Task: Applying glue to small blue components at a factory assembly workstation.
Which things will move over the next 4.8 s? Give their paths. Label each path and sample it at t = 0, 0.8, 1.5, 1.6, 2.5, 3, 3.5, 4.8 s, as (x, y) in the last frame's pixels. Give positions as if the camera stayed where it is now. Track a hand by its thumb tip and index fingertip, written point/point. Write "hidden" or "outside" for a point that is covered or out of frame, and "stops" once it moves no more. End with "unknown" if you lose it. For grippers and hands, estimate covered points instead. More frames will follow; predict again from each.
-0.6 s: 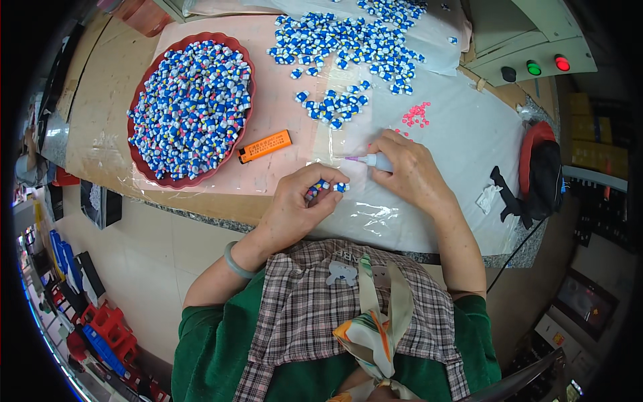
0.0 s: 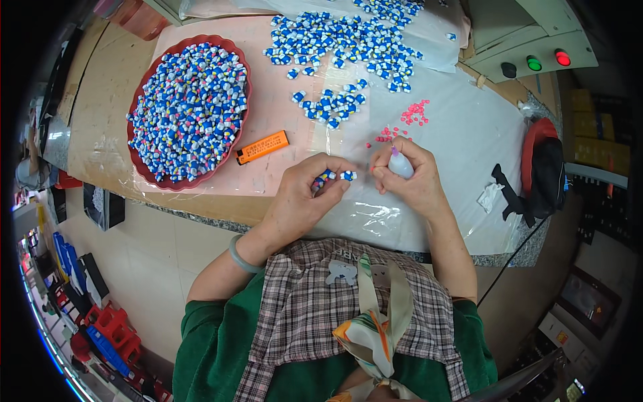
small glue bottle with purple nozzle: (400, 165) (384, 175) (410, 165) (413, 167) (444, 163) (433, 178) (422, 184) (406, 149)
small blue and white component: (349, 176) (352, 177) (333, 123) (336, 122) (345, 115) stops
small blue and white component: hidden hidden hidden hidden (365, 163) (368, 169) (367, 170) (354, 172)
handful of blue and white components: (323, 180) hidden hidden hidden (337, 164) (340, 173) (339, 174) (327, 175)
left hand: (344, 184)/(349, 170) (350, 183)/(356, 170) (335, 135)/(336, 123) (334, 131)/(335, 119) (361, 169)/(369, 158) (363, 178)/(369, 163) (363, 178)/(369, 164) (350, 181)/(355, 167)
right hand: (374, 172)/(383, 167) (359, 175)/(371, 161) (384, 166)/(391, 164) (389, 167)/(395, 165) (440, 162)/(447, 143) (434, 179)/(446, 146) (411, 185)/(435, 152) (401, 148)/(406, 137)

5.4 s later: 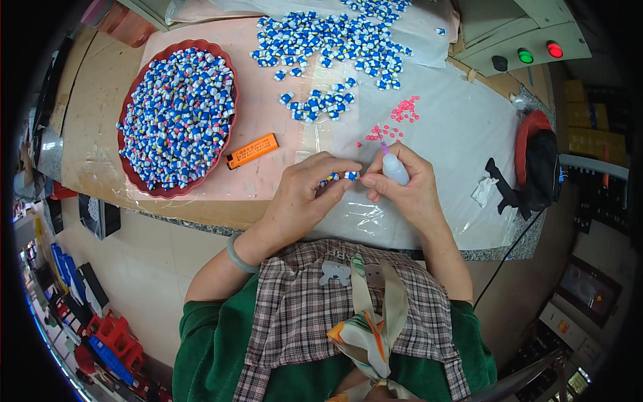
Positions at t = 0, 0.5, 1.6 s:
small blue and white component: (352, 176) (352, 178) (362, 186)
left hand: (347, 184)/(356, 169) (349, 185)/(358, 169) (357, 194)/(367, 177)

